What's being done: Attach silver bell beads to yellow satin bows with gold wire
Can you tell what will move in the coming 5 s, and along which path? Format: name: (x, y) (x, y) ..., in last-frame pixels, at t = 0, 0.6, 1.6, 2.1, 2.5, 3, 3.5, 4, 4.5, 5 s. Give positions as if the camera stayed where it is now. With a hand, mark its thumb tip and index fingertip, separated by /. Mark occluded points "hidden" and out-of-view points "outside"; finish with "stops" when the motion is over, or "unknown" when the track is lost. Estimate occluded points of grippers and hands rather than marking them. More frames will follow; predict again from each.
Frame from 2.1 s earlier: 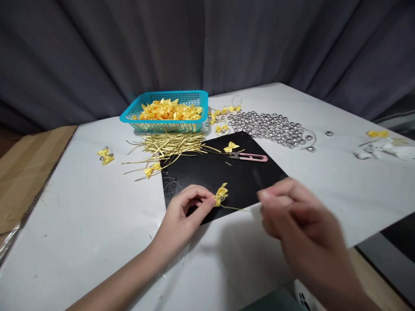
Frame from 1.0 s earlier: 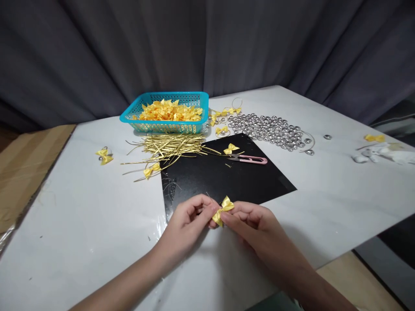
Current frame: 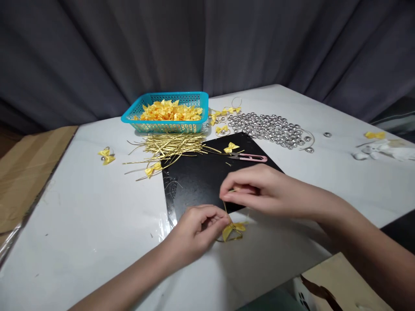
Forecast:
yellow satin bow with silver bell and gold loop: (233, 229) (224, 208) (225, 203) (224, 206) (212, 195) (217, 197) (214, 204) (217, 201) (218, 206) (219, 209)
pink thread snips: (248, 157) (248, 157) (248, 157) (248, 157) (248, 157) (248, 157) (255, 151) (239, 196) (236, 201) (234, 203)
needle with thin yellow thread: (226, 209) (232, 211) hidden hidden (253, 182) (240, 210) (227, 211) (252, 189) (255, 190) (256, 193)
left hand: (230, 218)/(230, 231) (222, 200)/(222, 214) (224, 204)/(226, 206) (221, 204)/(227, 207) (208, 193)/(212, 193) (217, 201)/(215, 201) (220, 207)/(212, 209) (211, 192)/(214, 202) (214, 193)/(216, 203) (217, 196)/(219, 205)
right hand: (226, 197)/(227, 206) (240, 207)/(235, 216) (230, 219)/(220, 225) (244, 206)/(238, 215) (312, 138)/(312, 136) (246, 159)/(246, 157) (257, 155)/(252, 147) (244, 205)/(241, 208) (236, 204)/(251, 218) (231, 204)/(244, 219)

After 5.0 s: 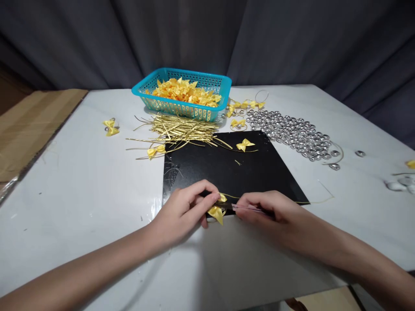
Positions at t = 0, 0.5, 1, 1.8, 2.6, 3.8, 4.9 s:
yellow satin bow with silver bell and gold loop: (219, 208) (218, 209) (217, 208) (217, 206) (222, 207) (222, 213) (226, 216)
pink thread snips: (239, 207) (237, 207) (237, 207) (271, 173) (255, 180) stops
needle with thin yellow thread: (266, 200) (265, 201) (265, 200) (263, 201) (292, 203) stops
left hand: (220, 194)/(219, 204) (219, 194)/(218, 203) (220, 194)/(218, 203) (216, 190)/(214, 200) (213, 210)/(215, 197) (217, 213)/(218, 197) (217, 214)/(220, 211)
right hand: (233, 207)/(244, 224) (233, 209)/(242, 225) (231, 208)/(242, 224) (267, 177)/(268, 182) (246, 195)/(240, 192) (225, 205)/(222, 197) (218, 206)/(225, 214)

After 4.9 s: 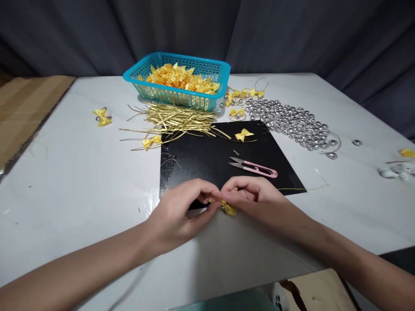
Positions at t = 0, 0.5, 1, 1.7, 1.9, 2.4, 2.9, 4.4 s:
yellow satin bow with silver bell and gold loop: (225, 205) (226, 200) (227, 198) (226, 201) (226, 202) (218, 196) (217, 194) (213, 196)
left hand: (216, 203)/(219, 200) (213, 207)/(223, 207) (212, 207)/(222, 203) (217, 198)/(218, 190) (223, 197)/(220, 191) (219, 193)/(215, 198) (220, 193)/(214, 202) (219, 196)/(211, 206)
right hand: (217, 195)/(224, 203) (219, 189)/(227, 197) (221, 185)/(228, 193) (218, 194)/(227, 199) (217, 194)/(226, 201) (219, 200)/(221, 203) (221, 196)/(218, 199) (225, 199)/(218, 202)

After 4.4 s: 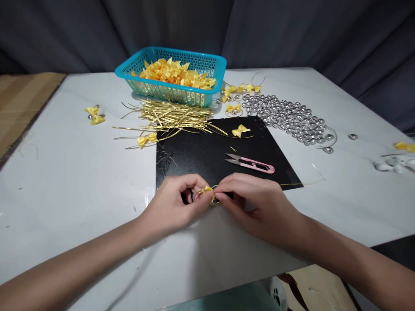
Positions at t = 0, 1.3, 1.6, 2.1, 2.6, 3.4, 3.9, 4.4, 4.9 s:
yellow satin bow with silver bell and gold loop: (209, 194) (216, 187) (218, 184) (219, 181) (219, 181) (220, 181) (220, 181) (219, 185) (213, 184)
left hand: (215, 193)/(207, 203) (213, 183)/(210, 184) (208, 179)/(204, 181) (207, 181)/(202, 185) (208, 184)/(203, 189) (214, 211)/(220, 214) (208, 188)/(207, 186) (211, 182)/(211, 187) (210, 176)/(207, 191)
right hand: (221, 195)/(214, 199) (215, 181)/(212, 187) (217, 178)/(217, 188) (220, 176)/(217, 183) (220, 175)/(216, 181) (221, 175)/(218, 182) (222, 176)/(222, 188) (218, 180)/(222, 196) (211, 185)/(212, 187)

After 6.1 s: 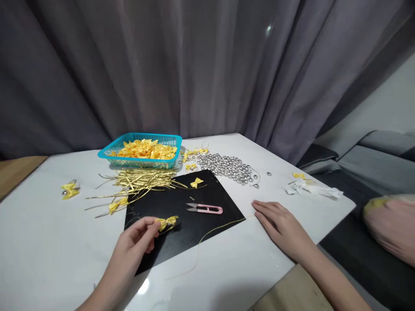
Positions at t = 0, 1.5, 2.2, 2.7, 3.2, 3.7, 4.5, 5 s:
yellow satin bow with silver bell and gold loop: (167, 223) (169, 225) (169, 216) (169, 216) (169, 216) (169, 216) (176, 214) (178, 212)
needle with thin yellow thread: (216, 229) (213, 231) (197, 233) (190, 231) hidden hidden hidden hidden
left hand: (164, 220)/(161, 229) (165, 222)/(162, 229) (197, 296)/(193, 292) (185, 269)/(190, 282) (183, 281)/(187, 294) (142, 235)/(146, 237) (174, 211)/(171, 215) (170, 214)/(173, 208)
right hand: (257, 212)/(249, 205) (248, 213)/(249, 220) (196, 269)/(205, 279) (202, 267)/(208, 275) unknown

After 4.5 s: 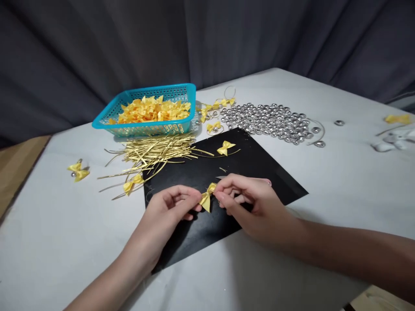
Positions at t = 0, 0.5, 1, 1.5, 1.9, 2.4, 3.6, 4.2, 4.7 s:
left hand: (205, 193)/(202, 197) (200, 196)/(203, 189) (203, 197)/(202, 189) (209, 198)/(203, 191) (209, 197)/(204, 192) (212, 198)/(205, 193) (210, 196)/(201, 194) (209, 197)/(199, 192) (211, 199)/(194, 205)
right hand: (219, 194)/(218, 202) (224, 196)/(225, 204) (223, 194)/(221, 204) (223, 197)/(223, 206) (223, 196)/(223, 206) (218, 195)/(221, 203) (215, 194)/(215, 202) (214, 195)/(212, 202) (221, 203)/(224, 201)

